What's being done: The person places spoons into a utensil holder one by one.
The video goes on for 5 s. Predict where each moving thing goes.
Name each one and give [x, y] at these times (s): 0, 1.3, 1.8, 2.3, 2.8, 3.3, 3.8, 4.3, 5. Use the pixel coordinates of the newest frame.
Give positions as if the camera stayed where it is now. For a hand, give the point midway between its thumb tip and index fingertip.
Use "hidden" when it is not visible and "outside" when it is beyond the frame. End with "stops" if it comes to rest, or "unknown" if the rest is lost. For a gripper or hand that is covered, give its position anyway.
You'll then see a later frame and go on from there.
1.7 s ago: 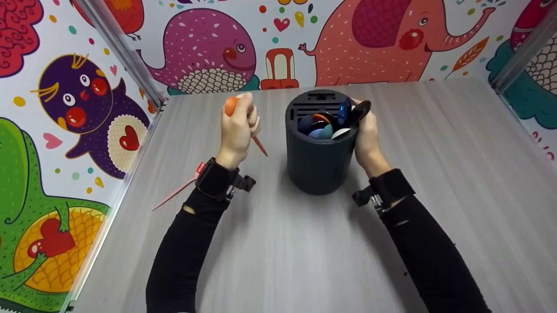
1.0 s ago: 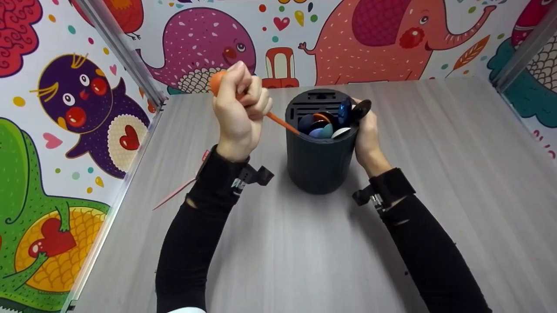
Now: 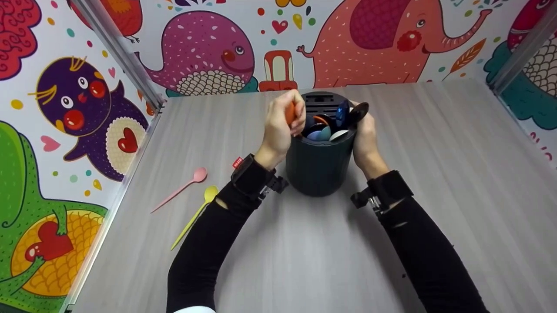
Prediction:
orange plastic spoon: [292, 117] hidden hidden [304, 135] stops
pink plastic spoon: [182, 189] [182, 189] [182, 189] [182, 189] [182, 189] [182, 189] [189, 183] [194, 179] [198, 169]
left hand: [293, 108] [316, 133] [317, 140] [314, 148] [274, 145] [223, 160] [211, 173] [206, 176] [208, 164]

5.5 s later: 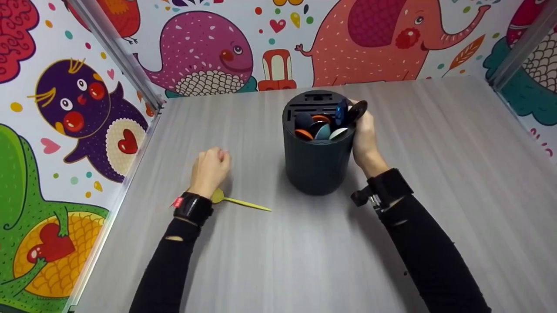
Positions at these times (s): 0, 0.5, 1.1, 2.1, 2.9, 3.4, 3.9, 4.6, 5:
pink plastic spoon: [211, 164] [228, 163] [241, 127] [270, 94] [290, 114] [302, 114] [304, 116] [307, 121] [305, 123]
left hand: [223, 162] [252, 155] [259, 127] [271, 66] [291, 93] [304, 103] [305, 113] [309, 110] [301, 118]

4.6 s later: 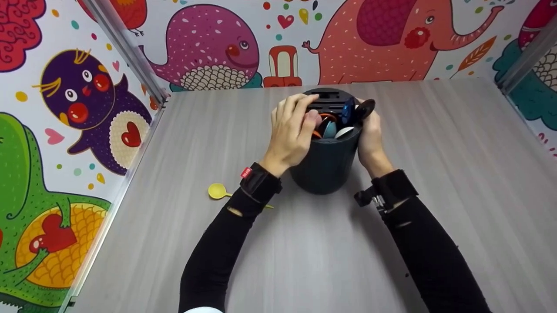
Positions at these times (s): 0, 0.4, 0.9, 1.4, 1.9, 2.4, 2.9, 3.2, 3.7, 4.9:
yellow plastic spoon: [228, 194] [228, 194] [228, 194] [228, 194] [228, 194] [228, 194] [241, 190] [244, 188] [240, 183] [217, 159]
left hand: [316, 108] [307, 116] [278, 132] [238, 147] [226, 178] [224, 196] [220, 192] [224, 192] [224, 195] [217, 142]

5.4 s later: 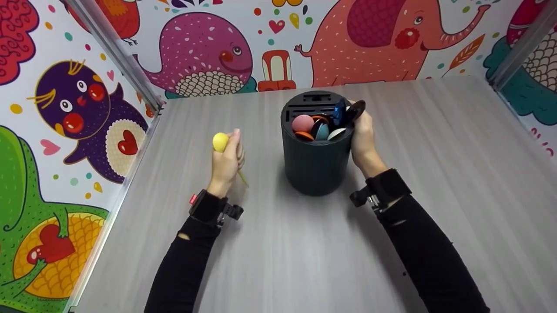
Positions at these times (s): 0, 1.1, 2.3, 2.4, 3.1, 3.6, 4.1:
yellow plastic spoon: [231, 160] [260, 95] [287, 107] [289, 110] hidden hidden hidden
left hand: [236, 144] [265, 71] [285, 98] [288, 101] [306, 119] stops

